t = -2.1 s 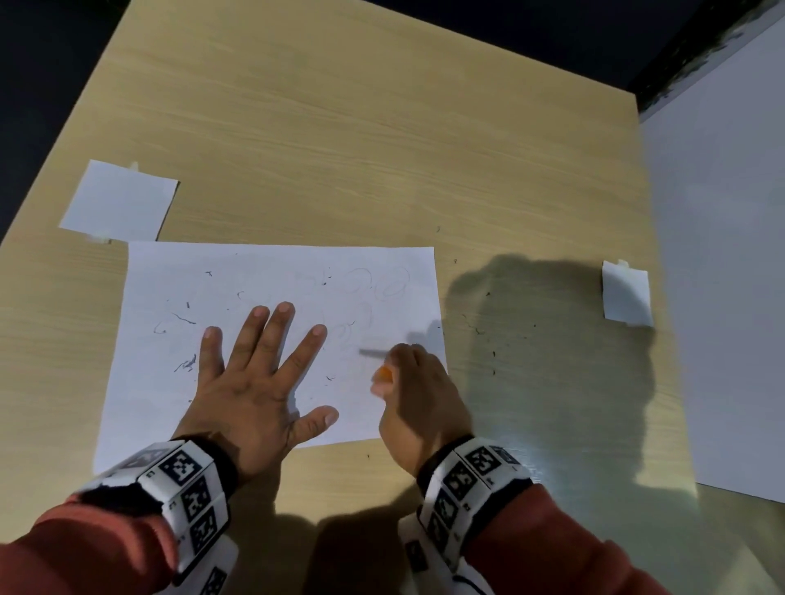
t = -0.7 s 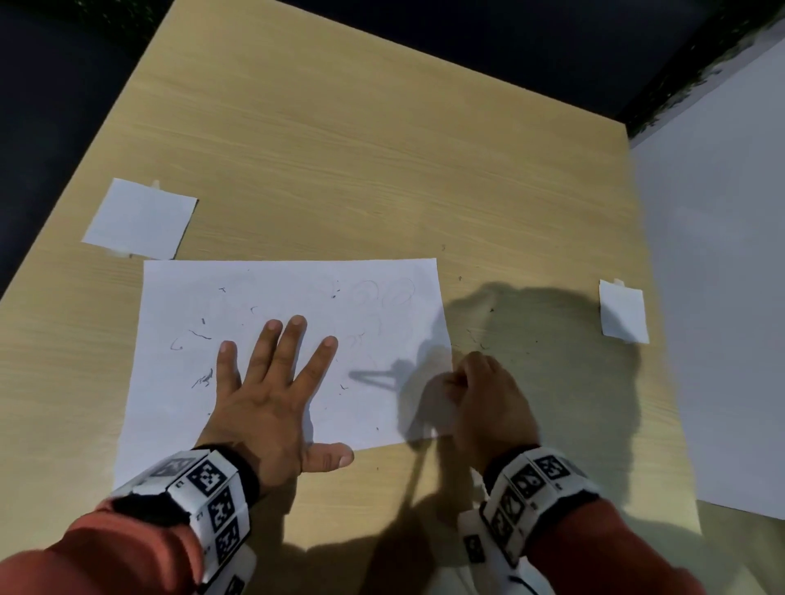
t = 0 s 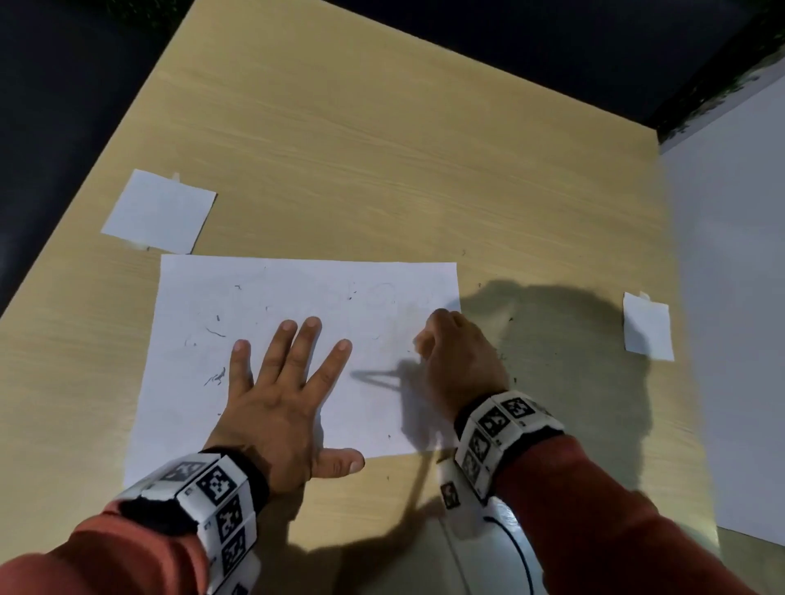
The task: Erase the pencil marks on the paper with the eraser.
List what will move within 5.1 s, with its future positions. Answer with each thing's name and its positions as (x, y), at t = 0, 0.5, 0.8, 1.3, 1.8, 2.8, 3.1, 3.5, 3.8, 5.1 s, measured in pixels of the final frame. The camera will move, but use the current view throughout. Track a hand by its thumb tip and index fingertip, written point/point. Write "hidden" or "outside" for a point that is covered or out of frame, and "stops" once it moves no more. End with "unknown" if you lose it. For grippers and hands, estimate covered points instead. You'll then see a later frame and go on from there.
orange eraser: hidden hidden hidden hidden hidden (408, 372) (412, 328) (430, 275) hidden (433, 274)
left hand: (369, 452)/(345, 335) (364, 463)/(339, 349) (363, 463)/(335, 360) (364, 463)/(335, 356) (364, 464)/(336, 357) (365, 468)/(337, 360) (361, 481)/(338, 368) stops
right hand: (431, 344)/(424, 350) (423, 348)/(423, 353) (458, 346)/(463, 354) (482, 348)/(483, 357) (460, 361)/(457, 357) (413, 372)/(410, 379) (421, 333)/(416, 335) (433, 280)/(432, 286) (459, 279)/(460, 285) (441, 279)/(434, 279)

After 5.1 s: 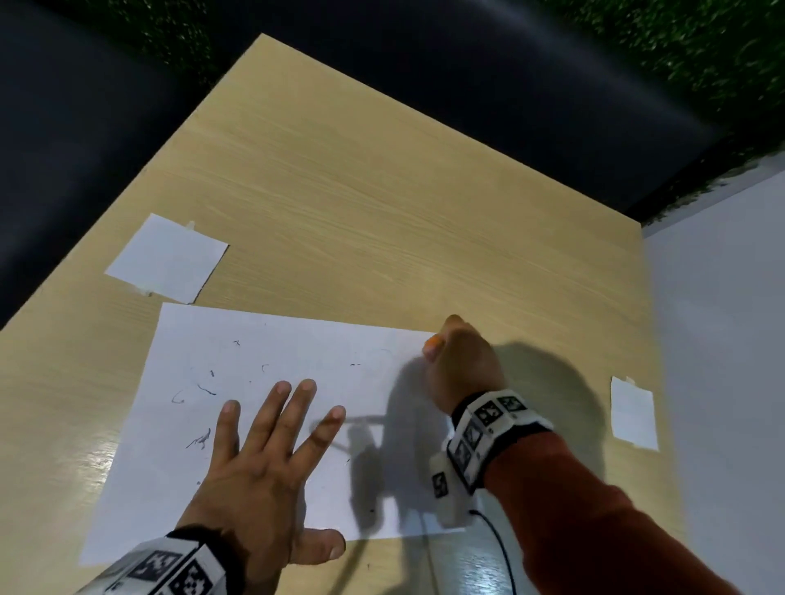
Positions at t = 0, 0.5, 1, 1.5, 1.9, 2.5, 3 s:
orange eraser: (433, 343) (341, 376) (399, 331) (437, 340) (448, 428) (352, 495) (453, 451)
right hand: (440, 349)/(434, 349) (347, 396)/(348, 385) (400, 342)/(400, 340) (443, 348)/(445, 346) (450, 422)/(457, 433) (363, 505)/(354, 493) (456, 445)/(458, 454)

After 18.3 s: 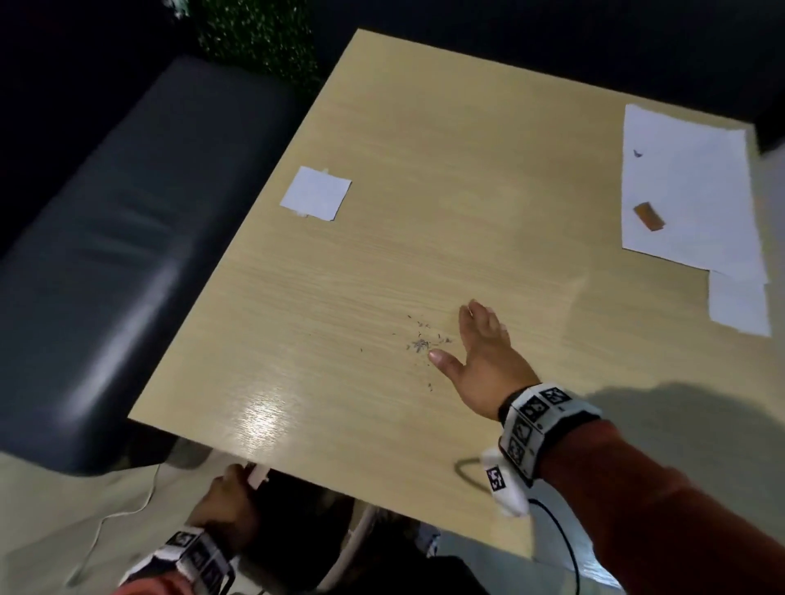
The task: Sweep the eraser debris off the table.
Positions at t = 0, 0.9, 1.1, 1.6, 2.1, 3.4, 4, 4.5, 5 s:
dark eraser debris: (423, 342) (383, 392) (386, 391) (377, 412) (364, 437) (330, 487) hidden hidden hidden
small waste bin with pale rim: (307, 530) (337, 533) (333, 533) (332, 528) (335, 529) (320, 526) (303, 529) (315, 539) (316, 537)
left hand: (249, 488)/(241, 480) (277, 492)/(271, 486) (276, 484)/(267, 477) (273, 486)/(268, 476) (278, 486)/(273, 482) (272, 485)/(263, 478) (265, 483)/(264, 483) (279, 498)/(273, 484) (262, 497)/(256, 489)
right hand: (433, 349)/(464, 305) (387, 403)/(406, 347) (394, 384)/(426, 327) (390, 357)/(418, 302) (381, 419)/(406, 348) (318, 537)/(319, 431) (318, 594)/(306, 493) outside/(300, 519) (286, 539)/(293, 433)

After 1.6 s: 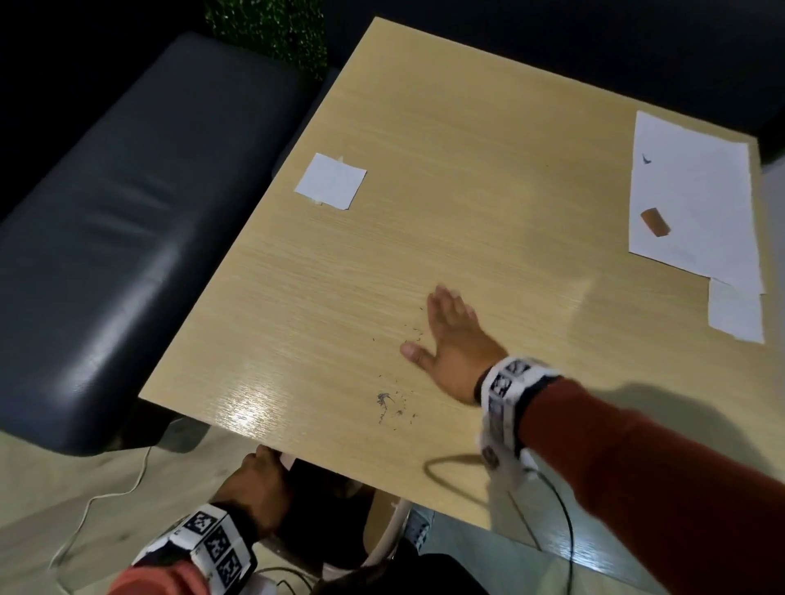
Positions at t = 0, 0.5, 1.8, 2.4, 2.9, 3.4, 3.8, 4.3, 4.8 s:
dark eraser debris: (389, 400) (377, 424) (345, 471) hidden hidden hidden hidden hidden hidden
small waste bin with pale rim: (336, 513) (339, 514) (324, 511) (308, 513) (320, 522) (321, 520) (313, 513) (302, 505) (302, 508)
left hand: (279, 470)/(273, 460) (284, 470)/(278, 467) (278, 469)/(268, 462) (272, 467)/(269, 467) (285, 482)/(279, 468) (269, 480)/(263, 472) (251, 476)/(250, 471) (238, 473)/(237, 465) (236, 479)/(235, 469)
right hand: (404, 348)/(431, 295) (396, 407)/(419, 339) (334, 518)/(334, 417) (330, 573)/(318, 476) outside/(315, 500) (305, 519)/(309, 418) (297, 486)/(288, 411) (288, 447)/(292, 374) (286, 400)/(290, 325)

